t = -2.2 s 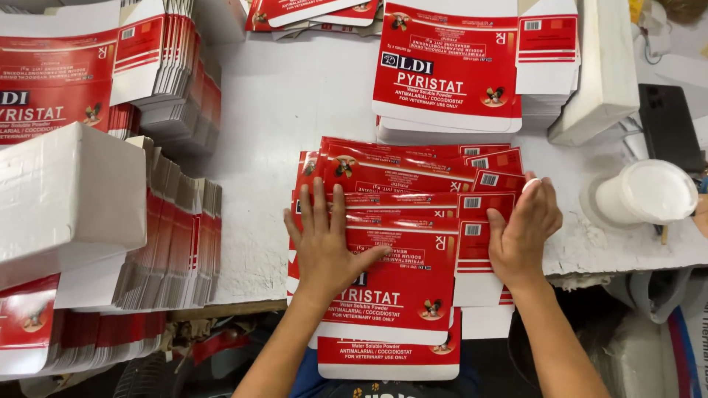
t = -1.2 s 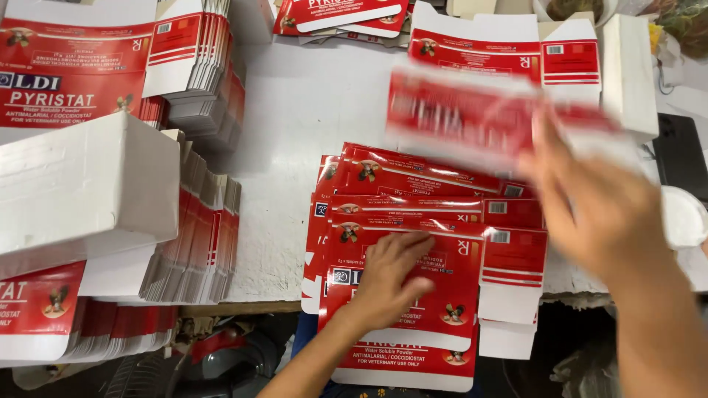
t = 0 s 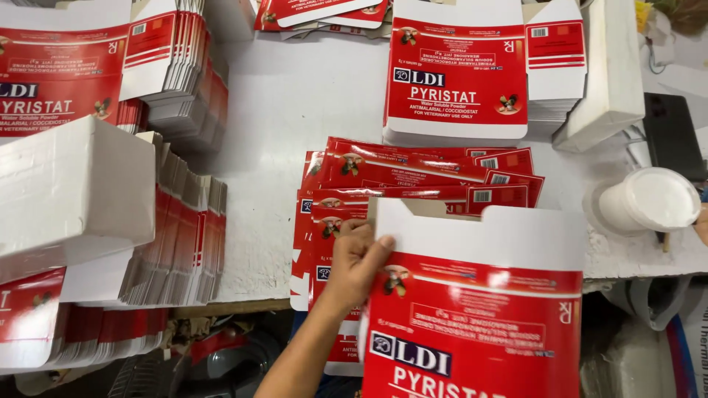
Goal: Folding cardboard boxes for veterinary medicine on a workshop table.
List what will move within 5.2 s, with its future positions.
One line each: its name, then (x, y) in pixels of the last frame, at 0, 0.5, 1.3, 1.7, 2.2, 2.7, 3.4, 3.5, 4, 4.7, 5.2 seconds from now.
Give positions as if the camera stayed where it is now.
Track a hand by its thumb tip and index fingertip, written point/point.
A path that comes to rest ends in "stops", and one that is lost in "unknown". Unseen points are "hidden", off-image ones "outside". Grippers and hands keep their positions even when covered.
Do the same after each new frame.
red and white Pyristat carton: (470, 326) (422, 281) (421, 275) (412, 276) (467, 311) (404, 305) (408, 292) (408, 296) (396, 301) (411, 290) hidden
red and white Pyristat carton: (481, 66) (481, 66) (481, 66) (481, 66) (481, 66) (481, 66) (481, 66) (481, 66) (481, 66) (481, 66) (434, 272)
left hand: (383, 243)/(381, 260) (372, 251)/(340, 209) (384, 265)/(340, 220) (386, 267)/(339, 231) (391, 261)/(391, 226) (317, 253)/(320, 248) (382, 272)/(332, 219) (385, 277)/(325, 221) (377, 266)/(329, 234) (417, 280)/(426, 257) (341, 242)/(370, 239)
right hand: (558, 259)/(548, 226) (521, 247)/(567, 199) (370, 249)/(360, 214) (451, 245)/(475, 207) (577, 236)/(639, 193) (448, 225)/(458, 186) (462, 276)/(464, 259) (522, 262)/(570, 243) (487, 244)/(508, 208) (458, 142)/(458, 84) (508, 300)/(508, 241)

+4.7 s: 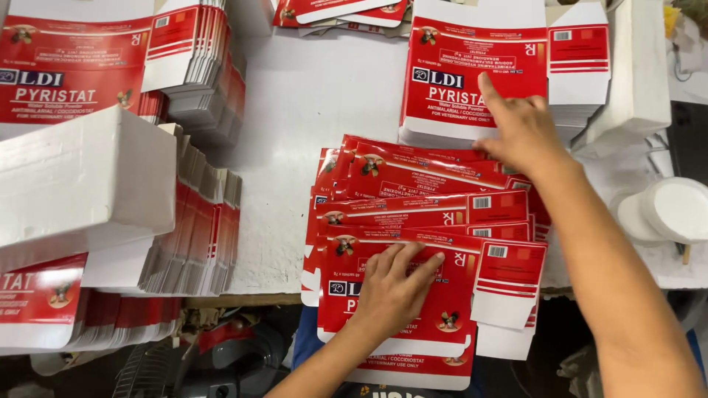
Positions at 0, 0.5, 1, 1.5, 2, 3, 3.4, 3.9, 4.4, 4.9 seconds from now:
red and white Pyristat carton: (503, 69) (454, 273) (417, 287) (421, 313) (469, 335) (428, 286) (429, 285) (429, 288) (431, 286) (439, 291)
left hand: (430, 279)/(440, 257) (354, 237)/(383, 235) (314, 264)/(339, 240) (344, 253)/(349, 230) (382, 251)/(376, 275) (391, 269)/(350, 219) (393, 268)/(348, 222) (391, 267)/(345, 222) (395, 269)/(346, 223) (396, 270)/(347, 224)
right hand: (478, 141)/(483, 81) (527, 306)/(531, 246) (549, 284)/(610, 226) (571, 282)/(583, 230) (602, 281)/(552, 254) (523, 266)/(552, 223) (516, 261)/(549, 224) (385, 245)/(357, 215) (383, 235)/(368, 202) (396, 237)/(387, 211)

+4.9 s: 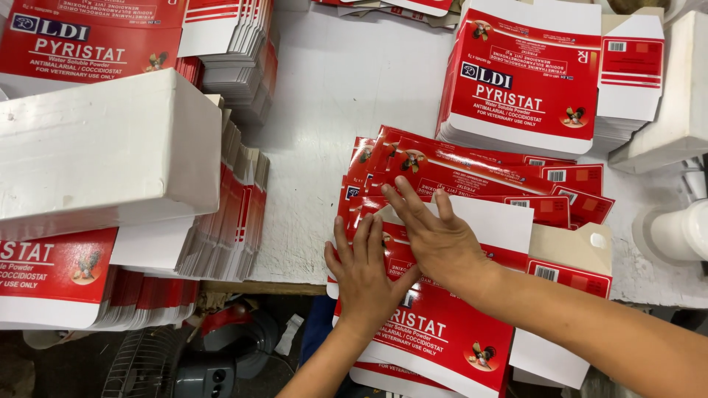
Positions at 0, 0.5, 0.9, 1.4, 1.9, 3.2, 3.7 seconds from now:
red and white Pyristat carton: (470, 296) (461, 299) (492, 331) (455, 315) (457, 307) (446, 300) (455, 305)
left hand: (421, 271)/(374, 220) (422, 274)/(375, 233) (410, 276)/(414, 233) (373, 243)/(374, 242) (428, 275)/(386, 211) (464, 288)/(444, 220) (463, 279)/(449, 220)
right hand: (423, 237)/(416, 209) (524, 264)/(554, 218) (604, 270)/(695, 230) (525, 244)/(543, 205) (477, 290)/(472, 267) outside outside

